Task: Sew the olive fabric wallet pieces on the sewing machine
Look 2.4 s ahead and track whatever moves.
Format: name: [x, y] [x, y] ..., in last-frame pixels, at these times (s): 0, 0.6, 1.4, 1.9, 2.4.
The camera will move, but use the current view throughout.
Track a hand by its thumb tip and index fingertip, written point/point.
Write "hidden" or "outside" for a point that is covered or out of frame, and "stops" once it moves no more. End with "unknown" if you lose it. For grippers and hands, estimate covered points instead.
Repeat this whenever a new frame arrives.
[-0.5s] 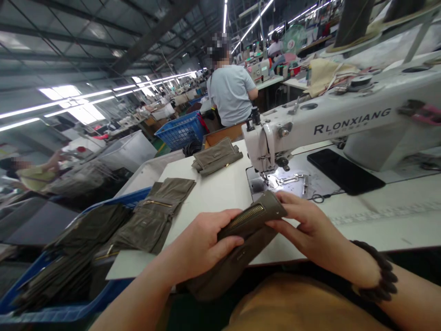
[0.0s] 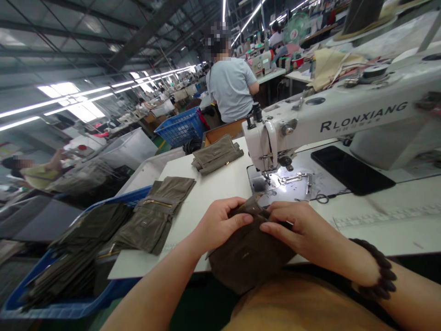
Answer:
olive fabric zippered wallet piece: [249, 246] [248, 243] [246, 245] [244, 240] [242, 234]
left hand: [255, 217]/[255, 213] [251, 206]/[253, 210] [246, 205]/[247, 213] [248, 199]/[242, 210] [252, 195]/[248, 203]
right hand: [261, 224]/[273, 239] [265, 221]/[285, 239] [265, 225]/[280, 234] [267, 222]/[275, 222] [276, 216]/[262, 218]

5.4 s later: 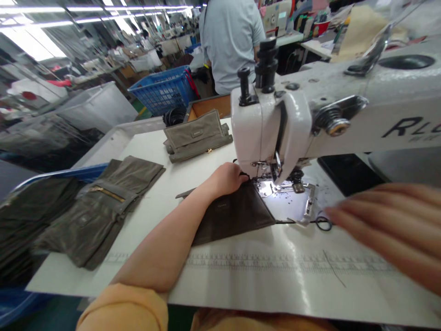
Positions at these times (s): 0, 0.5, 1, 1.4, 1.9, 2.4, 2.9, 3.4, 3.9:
olive fabric zippered wallet piece: hidden [230, 210] [235, 208] [235, 210] [233, 212] [232, 212] [231, 211] [232, 207] [229, 201]

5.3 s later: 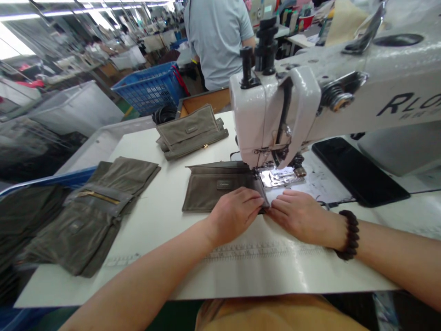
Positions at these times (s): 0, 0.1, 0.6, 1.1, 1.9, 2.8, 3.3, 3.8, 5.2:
olive fabric zippered wallet piece: [222, 187] [222, 186] [222, 186] [224, 186] [223, 186] [221, 167] [220, 164] [219, 214] [247, 228]
left hand: [262, 206]/[266, 202] [262, 207]/[266, 203] [264, 211]/[266, 207] [265, 213]/[265, 209] [260, 217]/[266, 211] [254, 189]/[258, 185] [252, 179]/[254, 180] [242, 193]/[249, 185] [279, 292]/[280, 272]
right hand: [268, 215]/[272, 218] [269, 216]/[273, 218] [273, 221]/[279, 221] [275, 218]/[271, 210] [279, 218]/[271, 215] [269, 202]/[265, 194] [270, 202]/[264, 193] [269, 203]/[268, 200] [315, 312]/[294, 290]

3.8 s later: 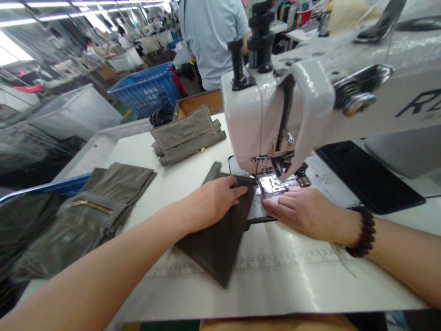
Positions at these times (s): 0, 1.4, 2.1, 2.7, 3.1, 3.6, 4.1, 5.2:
olive fabric zippered wallet piece: [217, 223] [248, 240] [248, 244] [249, 243] [245, 237] [241, 211] [236, 191] [228, 161]
left hand: [241, 200]/[249, 191] [284, 315]/[285, 291] [282, 319]/[289, 299] [287, 321]/[292, 297] [281, 322]/[288, 296] [268, 272]/[275, 255] [260, 234]/[265, 224] [249, 189]/[252, 187]
right hand: [271, 212]/[270, 207] outside/[301, 310] outside/[303, 314] outside/[320, 326] outside/[293, 302] [298, 284]/[281, 263] [288, 240]/[275, 233] [267, 213]/[263, 199]

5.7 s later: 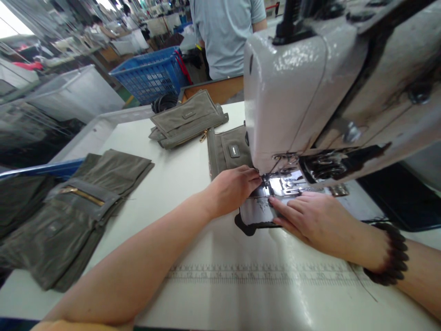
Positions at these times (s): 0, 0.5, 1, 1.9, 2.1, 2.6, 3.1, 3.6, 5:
olive fabric zippered wallet piece: [234, 154] [227, 163] [239, 222] [232, 223] [233, 222] [226, 219] [229, 220] [230, 215] [228, 207]
left hand: [254, 187]/[258, 186] [249, 192]/[248, 186] [263, 236]/[265, 220] [279, 264]/[278, 220] [278, 263]/[278, 220] [270, 253]/[280, 210] [276, 259]/[283, 219] [281, 253]/[281, 215] [270, 237]/[277, 223]
right hand: [276, 218]/[270, 200] [278, 218]/[270, 200] [288, 213]/[275, 204] [296, 225]/[288, 224] [295, 226]/[284, 223] [293, 226]/[271, 213] [291, 234]/[279, 225] [297, 226]/[285, 230] [300, 237]/[295, 242]

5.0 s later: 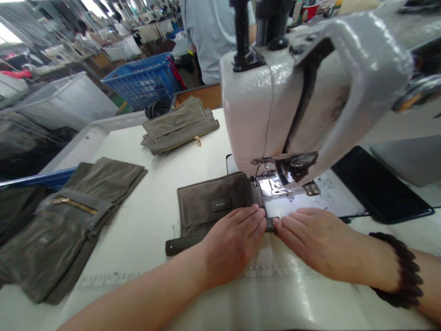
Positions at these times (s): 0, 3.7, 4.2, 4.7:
olive fabric zippered wallet piece: [219, 210] [217, 178] [218, 180] [217, 183]
left hand: [259, 237]/[267, 223] [254, 195]/[255, 194] [252, 202]/[257, 195] [249, 209]/[254, 203]

